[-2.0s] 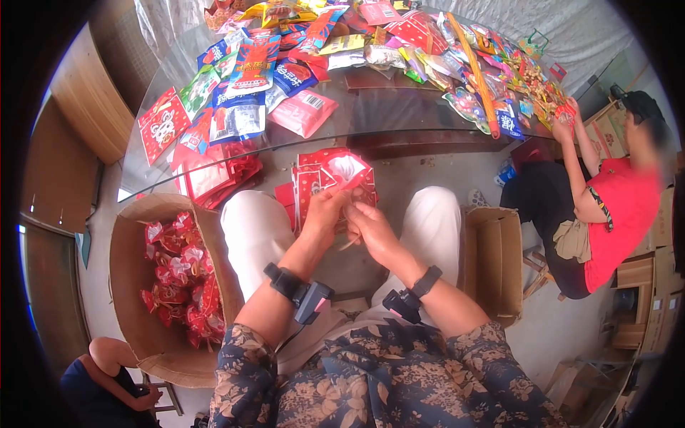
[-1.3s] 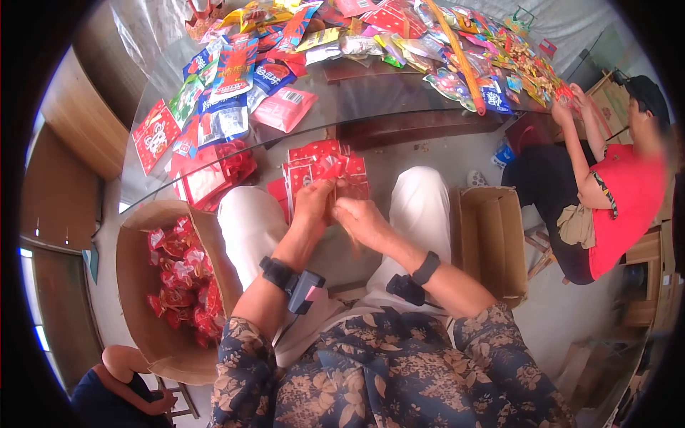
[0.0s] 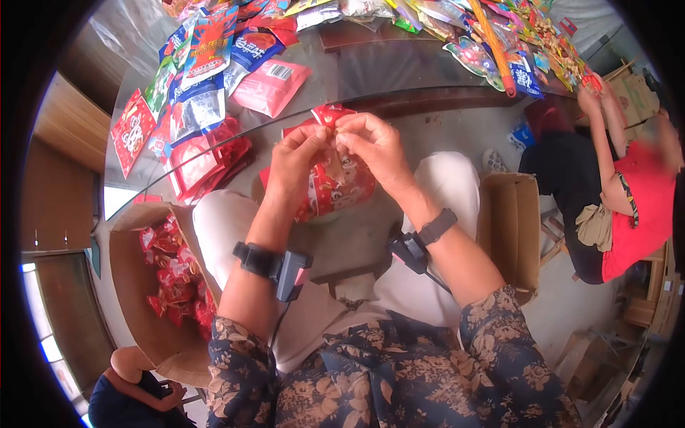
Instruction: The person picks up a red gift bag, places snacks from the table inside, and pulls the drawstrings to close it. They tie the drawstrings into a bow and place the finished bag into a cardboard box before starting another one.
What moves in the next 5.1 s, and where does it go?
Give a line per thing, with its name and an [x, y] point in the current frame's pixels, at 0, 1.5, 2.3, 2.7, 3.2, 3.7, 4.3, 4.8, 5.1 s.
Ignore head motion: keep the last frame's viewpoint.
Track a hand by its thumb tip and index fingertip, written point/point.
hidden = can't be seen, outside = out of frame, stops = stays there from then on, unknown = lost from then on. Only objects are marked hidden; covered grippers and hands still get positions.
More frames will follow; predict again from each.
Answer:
left hand: [319, 130]/[326, 132] [329, 144]/[332, 139] [311, 129]/[318, 126] [324, 135]/[328, 129] [330, 150]/[332, 142] [324, 149]/[326, 144] [327, 150]/[324, 134] [323, 148]/[326, 139] [324, 143]/[325, 138]
right hand: [342, 136]/[343, 133] [343, 130]/[341, 127] [355, 123]/[352, 124] [346, 126]/[345, 127] [339, 129]/[339, 131] [339, 133]/[337, 133] [337, 137]/[340, 138] stops

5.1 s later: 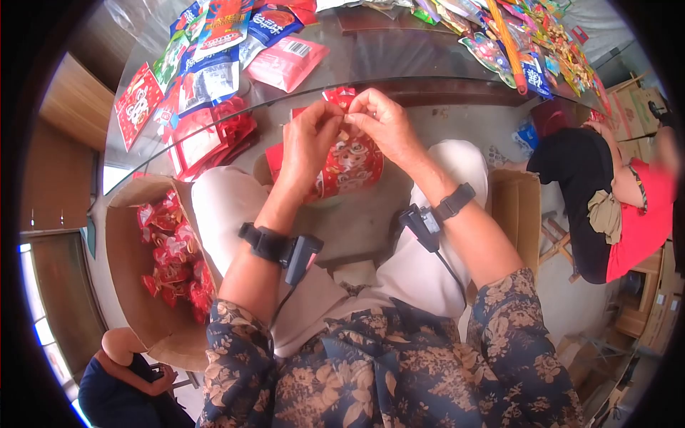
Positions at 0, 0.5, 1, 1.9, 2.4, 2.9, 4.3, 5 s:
left hand: [338, 120]/[340, 115] [336, 110]/[336, 113] [335, 112]/[337, 114] [342, 124]/[341, 121] [349, 132]/[349, 126] [345, 123]/[350, 112] [337, 115]/[339, 120] [324, 111]/[325, 114]
right hand: [349, 117]/[352, 114] [349, 123]/[351, 117] [335, 138]/[344, 121] [355, 114]/[361, 116] [357, 119]/[363, 119] [355, 125]/[362, 120] [348, 128]/[355, 123] [385, 116]/[386, 127]

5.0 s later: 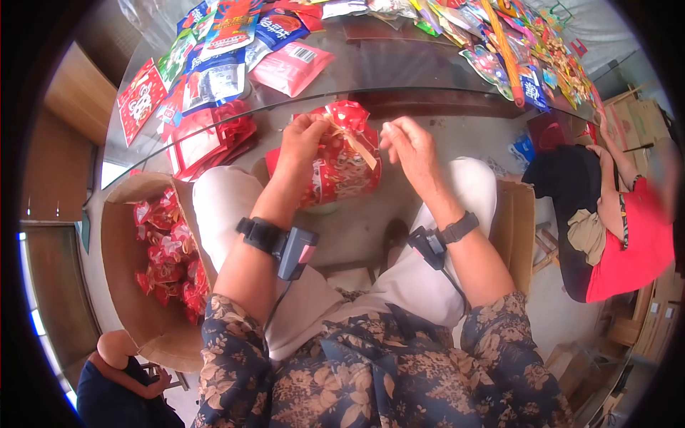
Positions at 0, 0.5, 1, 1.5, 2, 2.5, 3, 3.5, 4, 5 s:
left hand: [326, 118]/[327, 121] [328, 118]/[329, 121] [345, 133]/[343, 137] [348, 141]/[344, 143] [347, 144]/[341, 142] [343, 142]/[339, 140] [333, 122]/[334, 131] [339, 118]/[338, 126] [341, 128]/[339, 120] [329, 125]/[330, 122]
right hand: [386, 125]/[386, 136] [358, 150]/[359, 155] [367, 138]/[364, 148] [367, 137]/[361, 148] [368, 135]/[361, 145] [368, 135]/[363, 142] [366, 138]/[361, 147] [366, 137]/[362, 145] [367, 134]/[363, 143] [373, 134]/[371, 147]

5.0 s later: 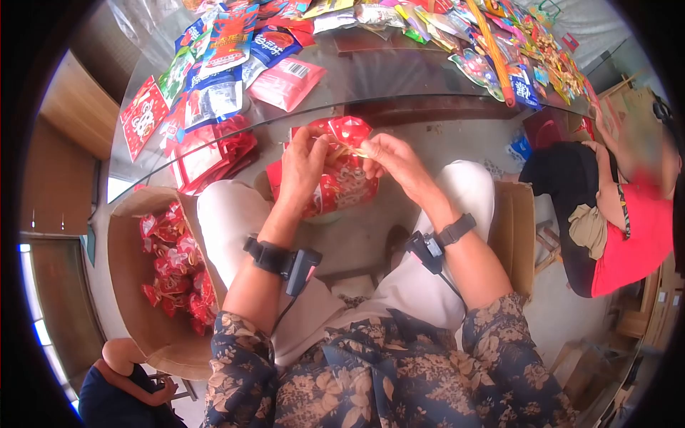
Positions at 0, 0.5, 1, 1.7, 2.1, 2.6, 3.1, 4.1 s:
red gift bag with gold ribbon: [342, 173] [345, 171] [344, 172] [344, 175] [344, 175] [343, 176] [334, 157] [344, 177]
left hand: [324, 137]/[325, 134] [332, 141]/[332, 145] [326, 138]/[325, 143] [334, 159]/[330, 160] [338, 165]/[331, 156] [357, 163]/[352, 153] [336, 159]/[332, 148] [351, 179]/[346, 151]
right hand: [366, 143]/[366, 156] [359, 150]/[360, 159] [365, 150]/[368, 159] [366, 146]/[365, 153] [362, 149]/[364, 157] [365, 157]/[368, 160] [359, 163]/[361, 164] [375, 166]/[377, 152]

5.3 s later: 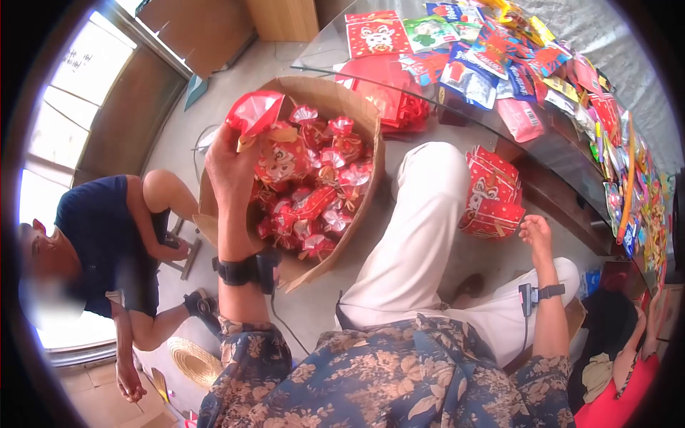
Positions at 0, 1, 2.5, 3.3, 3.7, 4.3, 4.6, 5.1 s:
red gift bag with gold ribbon: [275, 153] [289, 179] [292, 184] stops
red gift bag with gold ribbon: [309, 204] [309, 204] [313, 204] [305, 193] [310, 197] [307, 198] [282, 156] [255, 134]
left hand: [260, 135]/[248, 122] [278, 177]/[268, 172] [301, 220]/[292, 210] [300, 187]/[288, 179] [304, 181]/[298, 178] [295, 191]/[284, 190] [249, 153]/[249, 156] [233, 130]/[233, 131]
right hand: [527, 221]/[525, 218] [517, 221]/[514, 222] [518, 232]/[516, 234] stops

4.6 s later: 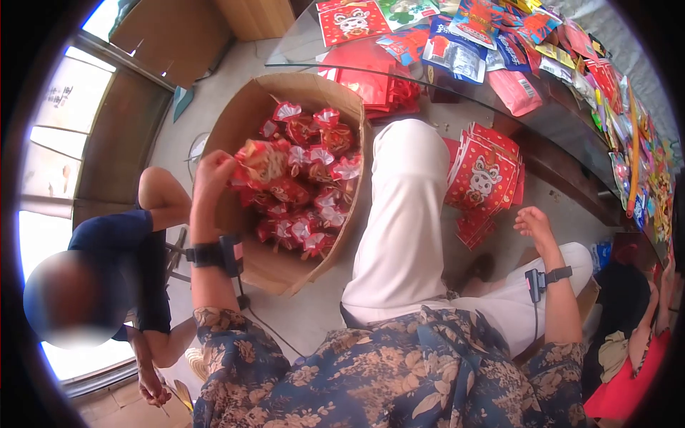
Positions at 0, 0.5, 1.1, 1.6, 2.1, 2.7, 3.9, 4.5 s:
red gift bag with gold ribbon: [260, 163] [236, 141] [251, 142] [253, 137] [253, 137] hidden hidden hidden
flat red patterned gift bag: [474, 228] [474, 228] [474, 228] [474, 228] [474, 228] [474, 228] [474, 228] [464, 250]
left hand: [232, 161]/[234, 164] [217, 139]/[217, 140] [237, 143]/[239, 140] [280, 137]/[280, 132] [253, 148]/[252, 137] [261, 159]/[259, 154] [527, 171]/[533, 167] [526, 166]/[536, 156]
right hand: [522, 211]/[519, 213] [524, 213]/[520, 215] [520, 213]/[517, 215] [522, 220]/[519, 221] [520, 219]/[516, 221] [515, 219]/[512, 221] [490, 231]/[488, 229] [467, 248]/[470, 246]

